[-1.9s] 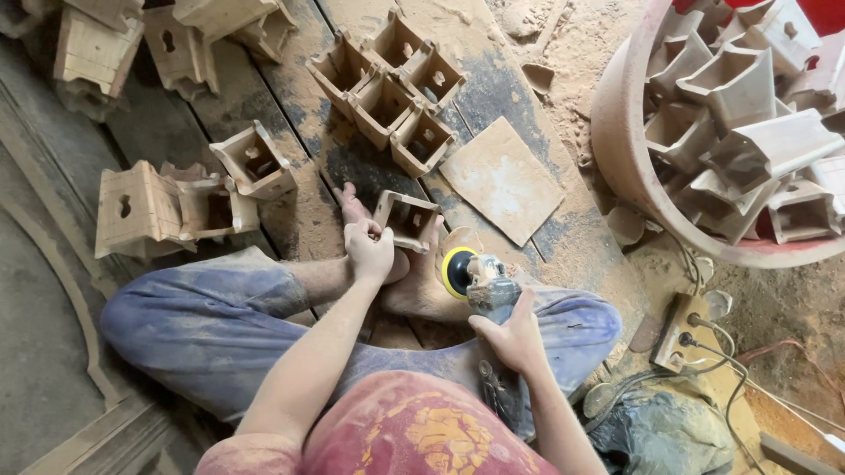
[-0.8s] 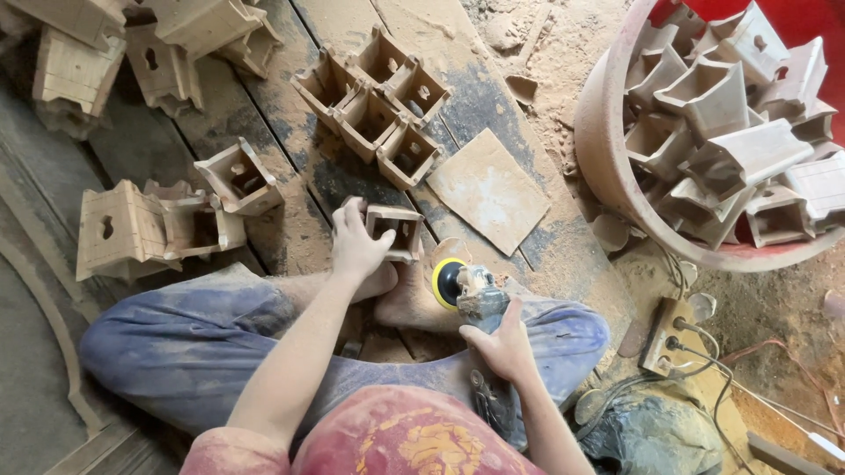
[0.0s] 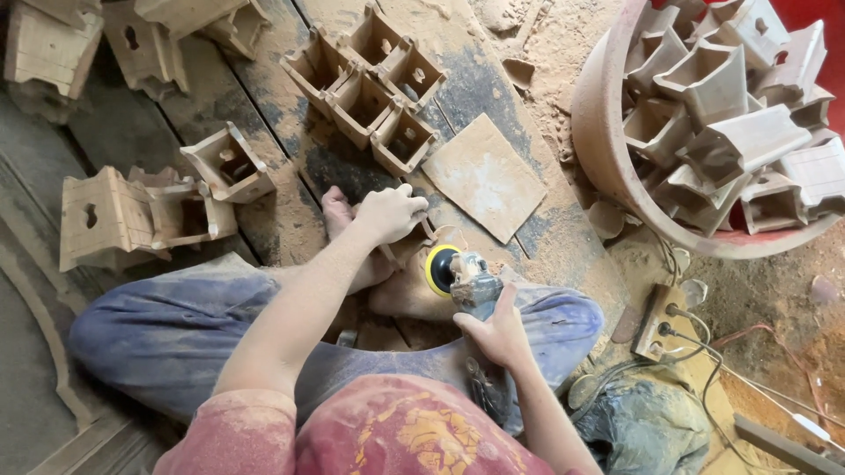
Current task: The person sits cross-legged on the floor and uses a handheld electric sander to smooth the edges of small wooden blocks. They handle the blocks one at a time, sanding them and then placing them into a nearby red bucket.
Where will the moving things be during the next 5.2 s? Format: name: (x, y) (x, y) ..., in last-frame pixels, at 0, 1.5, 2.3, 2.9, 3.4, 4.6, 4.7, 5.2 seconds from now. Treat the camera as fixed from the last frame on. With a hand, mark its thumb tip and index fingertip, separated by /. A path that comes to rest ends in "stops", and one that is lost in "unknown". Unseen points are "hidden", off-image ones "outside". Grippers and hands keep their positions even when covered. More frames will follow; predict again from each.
electric sander with yellow disc: (477, 298) (477, 280) (479, 282) (467, 283) (466, 280) (471, 278) stops
right hand: (456, 317)/(495, 290) (455, 301)/(493, 274) (457, 303)/(495, 276) (448, 304)/(486, 277) (449, 303)/(485, 277) (449, 300)/(485, 271) (457, 299)/(496, 271) (454, 304)/(488, 276)

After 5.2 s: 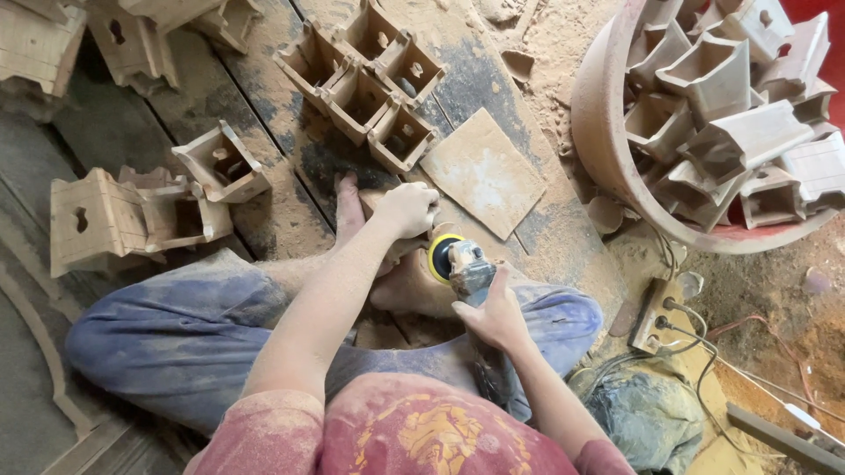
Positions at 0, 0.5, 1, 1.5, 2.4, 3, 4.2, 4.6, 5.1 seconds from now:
electric sander with yellow disc: (474, 281) (466, 282) (480, 280) (471, 296) (460, 303) (466, 299) (463, 296) stops
right hand: (455, 306)/(490, 278) (451, 304)/(485, 278) (460, 300)/(498, 273) (451, 319)/(486, 288) (441, 325)/(473, 290) (447, 325)/(482, 292) (444, 320)/(475, 286) stops

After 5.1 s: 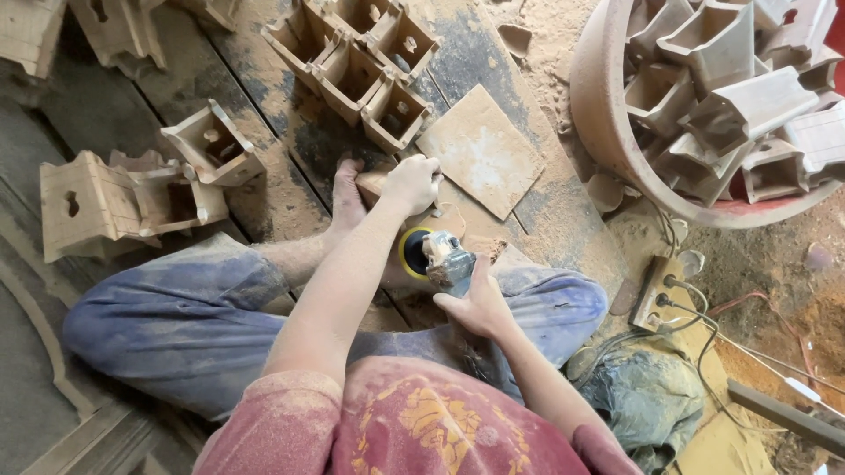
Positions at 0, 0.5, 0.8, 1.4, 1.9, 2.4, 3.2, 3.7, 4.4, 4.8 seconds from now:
hollow square wooden block: (396, 193) (395, 194) (402, 197) (386, 205) (391, 203) (392, 208) stops
electric sander with yellow disc: (456, 273) (465, 272) (511, 282) (485, 273) (483, 268) (467, 260) (481, 264) (463, 257) stops
left hand: (440, 176)/(439, 177) (438, 174)/(440, 176) (403, 174)/(418, 167) (365, 191)/(367, 181) (419, 178)/(417, 180) (424, 179)/(422, 185) stops
right hand: (438, 298)/(470, 266) (447, 294)/(483, 267) (489, 300)/(532, 277) (465, 294)/(506, 268) (463, 290)/(503, 260) (444, 277)/(483, 245) (457, 285)/(499, 260) (439, 274)/(480, 247) (443, 275)/(481, 246) (447, 277)/(483, 248)

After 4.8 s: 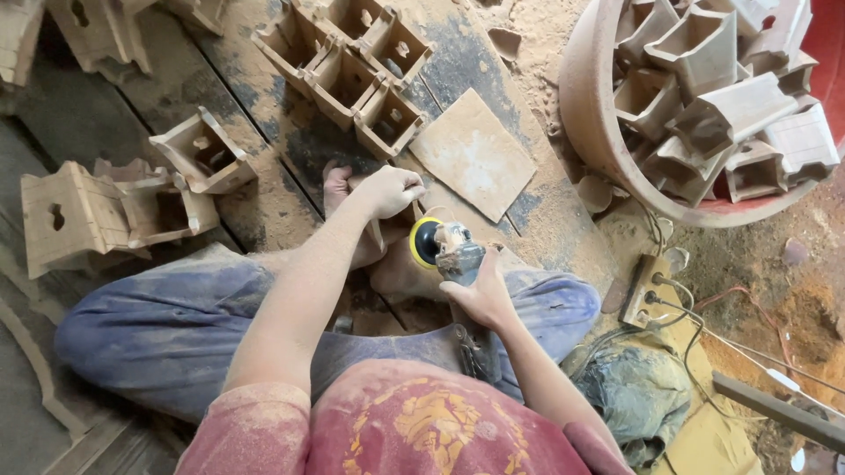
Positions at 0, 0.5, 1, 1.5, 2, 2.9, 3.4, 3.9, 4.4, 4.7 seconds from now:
electric sander with yellow disc: (462, 264) (471, 269) (489, 283) (455, 280) (446, 281) (479, 286) (470, 285) (452, 281) (449, 281) (459, 281)
right hand: (444, 286)/(479, 255) (450, 289)/(489, 259) (467, 302)/(506, 273) (439, 308)/(468, 270) (429, 307)/(461, 269) (457, 306)/(497, 265) (451, 308)/(490, 277) (436, 306)/(466, 269) (432, 308)/(464, 272) (442, 311)/(476, 276)

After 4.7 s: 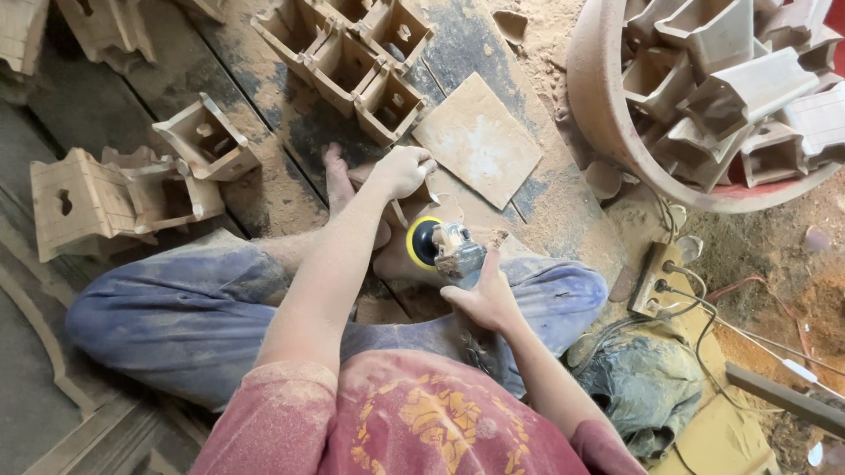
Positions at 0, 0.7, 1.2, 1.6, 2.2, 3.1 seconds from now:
electric sander with yellow disc: (461, 264) (457, 264) (456, 265) (453, 263) (498, 271) (505, 277)
left hand: (434, 163)/(434, 172) (434, 164)/(436, 171) (433, 164)/(435, 173) (434, 164)/(436, 172) (409, 165)/(420, 156) (366, 205)/(359, 209)
right hand: (444, 293)/(479, 259) (439, 291)/(474, 258) (439, 290)/(472, 257) (438, 289)/(471, 254) (475, 289)/(516, 264) (483, 295)/(519, 270)

